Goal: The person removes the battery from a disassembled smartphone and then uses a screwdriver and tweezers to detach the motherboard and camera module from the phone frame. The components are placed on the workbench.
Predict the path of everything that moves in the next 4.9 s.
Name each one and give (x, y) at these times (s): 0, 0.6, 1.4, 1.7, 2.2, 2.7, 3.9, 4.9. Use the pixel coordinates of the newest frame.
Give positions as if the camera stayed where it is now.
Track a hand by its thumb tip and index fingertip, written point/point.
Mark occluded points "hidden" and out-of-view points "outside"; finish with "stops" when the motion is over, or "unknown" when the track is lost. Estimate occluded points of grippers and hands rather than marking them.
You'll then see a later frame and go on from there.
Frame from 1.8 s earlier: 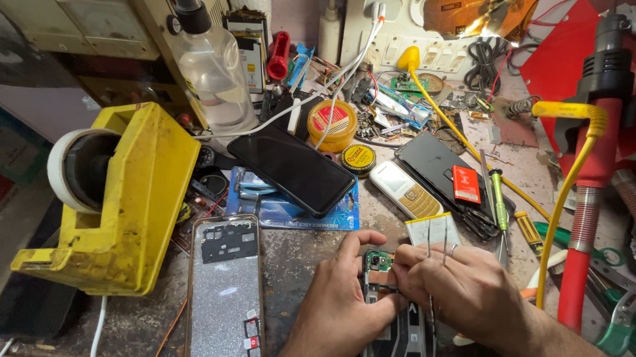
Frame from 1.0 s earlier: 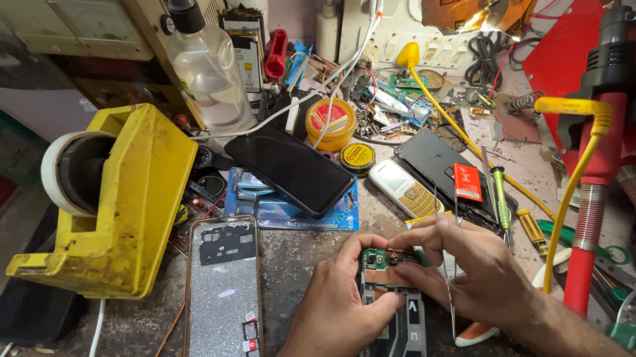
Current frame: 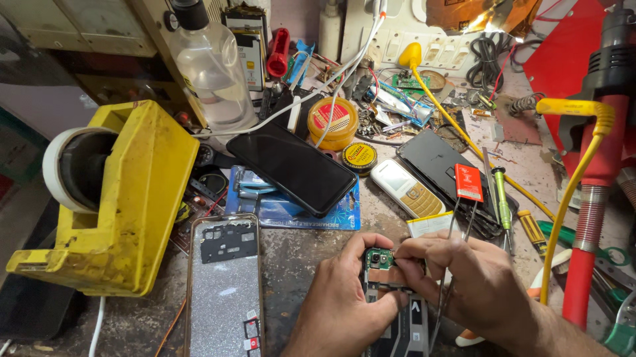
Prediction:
metal tweezers: (449, 268) (498, 244) (514, 221) (474, 228) (471, 234) (468, 266) (462, 283) (484, 256)
smartphone frame: (397, 319) (391, 316) (388, 313) stops
left hand: (404, 293)/(390, 250) (395, 297)/(384, 249) (382, 258)/(379, 254) (382, 256)/(379, 252) (378, 256)/(379, 252) (380, 270)/(375, 248) (371, 264)/(367, 245) (379, 259)/(372, 249)
right hand: (400, 268)/(426, 253) (447, 229)/(470, 228) (480, 222)/(432, 221) (442, 246)/(431, 231) (434, 252)/(427, 234) (422, 271)/(429, 243) (427, 289)/(424, 262) (443, 268)/(445, 245)

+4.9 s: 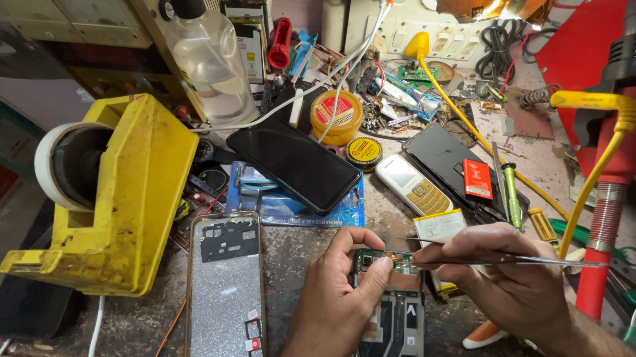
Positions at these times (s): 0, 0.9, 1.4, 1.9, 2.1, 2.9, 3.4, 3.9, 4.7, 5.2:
metal tweezers: (497, 259) (481, 266) (438, 292) (419, 293) (417, 292) (496, 262) (476, 266) (414, 286) (436, 259) (420, 274)
left hand: (385, 262)/(377, 250) (372, 272)/(375, 250) (375, 270)/(375, 248) (373, 269)/(374, 247) (375, 271)/(373, 248) (374, 270)/(375, 249) (379, 275)/(382, 253) (388, 282)/(386, 256) stops
right hand: (453, 270)/(455, 247) (427, 275)/(436, 247) (431, 321)/(417, 285) (423, 311)/(414, 297) (421, 311)/(410, 295) (451, 273)/(454, 247) (439, 264)/(443, 252) (416, 288)/(411, 257) (423, 275)/(414, 252) (413, 288)/(404, 260)

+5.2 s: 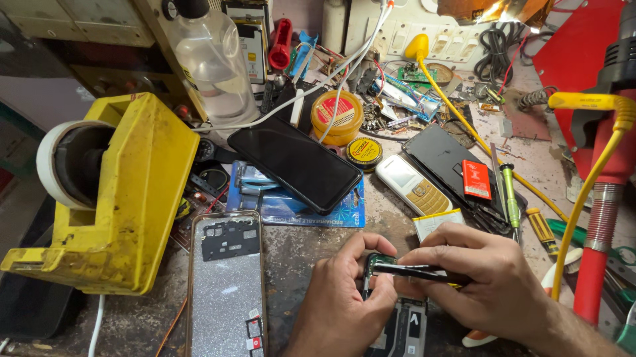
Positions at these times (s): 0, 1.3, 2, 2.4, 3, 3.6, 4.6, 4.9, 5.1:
metal tweezers: (421, 273) (408, 272) (413, 258) (473, 207) (438, 271) (423, 276) (453, 223) (466, 203) (483, 187)
right hand: (415, 286)/(405, 259) (404, 288)/(406, 261) (407, 279)/(408, 256) (470, 232)/(458, 227) (415, 289)/(409, 262) (406, 288)/(412, 258) (433, 245)/(430, 241) (467, 221)/(440, 228) (480, 209)/(448, 223)

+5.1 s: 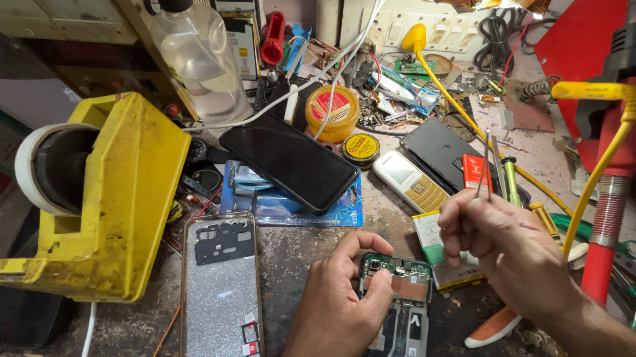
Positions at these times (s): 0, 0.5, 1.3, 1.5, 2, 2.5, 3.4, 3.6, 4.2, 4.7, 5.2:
metal tweezers: (485, 183) (474, 202) (454, 232) (442, 248) (430, 239) (501, 187) (498, 194) (500, 193) (488, 190) (476, 188) (475, 190)
smartphone frame: (394, 318) (392, 318) (389, 322) (390, 324) (400, 332) (399, 317) (400, 305) (400, 305) (402, 309) (403, 314) (403, 317)
green motherboard with copper shield: (396, 278) (399, 278) (395, 281) (396, 283) (402, 291) (398, 271) (395, 258) (395, 259) (399, 264) (404, 270) (394, 282)
left hand: (384, 275)/(385, 254) (391, 273)/(383, 254) (387, 261)/(380, 261) (395, 261)/(387, 256) (386, 296)/(389, 251) (380, 274)/(382, 239) (404, 291)/(386, 235) (404, 292)/(386, 237) (409, 298)/(391, 237) (409, 304)/(396, 243) (394, 302)/(394, 242)
right hand: (481, 206)/(448, 222) (448, 236)/(445, 234) (424, 269)/(426, 255) (415, 280)/(412, 254) (416, 277)/(415, 276) (511, 200)/(481, 214) (475, 206)/(469, 191) (473, 208)/(470, 191) (461, 212)/(457, 186) (460, 213)/(457, 169) (466, 207)/(457, 173)

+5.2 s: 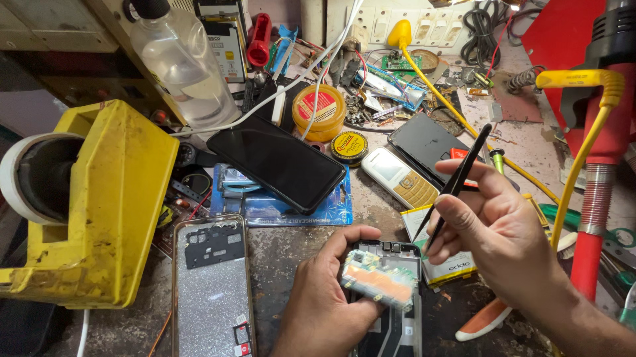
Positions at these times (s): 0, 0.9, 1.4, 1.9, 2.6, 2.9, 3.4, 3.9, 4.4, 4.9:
metal tweezers: (456, 183) (427, 243) (452, 204) (471, 196) (454, 209) (434, 240) (414, 263) (418, 247) (429, 239) (427, 240)
smartphone frame: (388, 312) (385, 307) (382, 297) (379, 290) (287, 289) (225, 282) (233, 321) (251, 309) stops
green motherboard with copper shield: (379, 278) (375, 266) (420, 211) (433, 190) (423, 213) (398, 254) (381, 282) (386, 262) (393, 250) (392, 259)
left hand: (378, 298)/(378, 238) (382, 283)/(369, 235) (389, 300)/(366, 225) (363, 272)/(336, 211) (271, 255)/(256, 206) (215, 241)/(208, 179) (233, 283)/(208, 223) (294, 283)/(278, 237) (374, 308)/(354, 250) (371, 300)/(334, 234)
right hand: (447, 201)/(439, 167) (411, 286)/(403, 256) (438, 233)/(441, 236) (442, 209)/(442, 201) (438, 233)/(421, 228) (415, 277)/(400, 236) (402, 309)/(382, 261) (401, 286)/(384, 228) (402, 270)/(395, 231) (401, 262)/(394, 248)

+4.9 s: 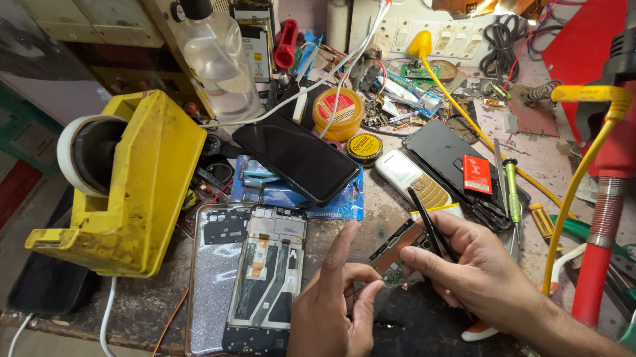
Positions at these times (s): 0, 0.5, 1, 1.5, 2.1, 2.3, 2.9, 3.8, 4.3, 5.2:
metal tweezers: (433, 235) (439, 229) (439, 227) (433, 225) (433, 225) (427, 229) (478, 194) (478, 194) hidden hidden
smartphone frame: (266, 279) (262, 278) (226, 273) (229, 266) (216, 255) (214, 261) stops
green motherboard with copper shield: (399, 251) (406, 240) (405, 237) (398, 240) (397, 241) (395, 245) (354, 235) (365, 251) (365, 251) hidden
glittery phone case with back cover: (219, 278) (219, 278) (204, 257) (205, 246) (210, 255) hidden hidden hidden hidden hidden
white and yellow Oppo battery: (444, 230) (444, 230) (444, 230) (444, 230) (444, 230) (444, 230) (444, 230) (444, 230) (465, 249) (432, 230)
left hand: (376, 286)/(346, 221) (355, 277)/(358, 244) (311, 289)/(324, 262) (253, 289)/(204, 227) (248, 260)/(183, 222) (260, 264)/(191, 230) (341, 243)/(341, 225) (358, 256)/(344, 220) (447, 262)/(412, 189) (422, 234)/(422, 219)
right hand: (407, 253)/(401, 241) (415, 238)/(406, 212) (419, 232)/(406, 211) (414, 238)/(404, 212) (413, 239)/(404, 214) (410, 248)/(403, 222) (455, 213)/(450, 194) (481, 211)/(492, 179) (459, 244)/(471, 246) (447, 236)/(438, 222)

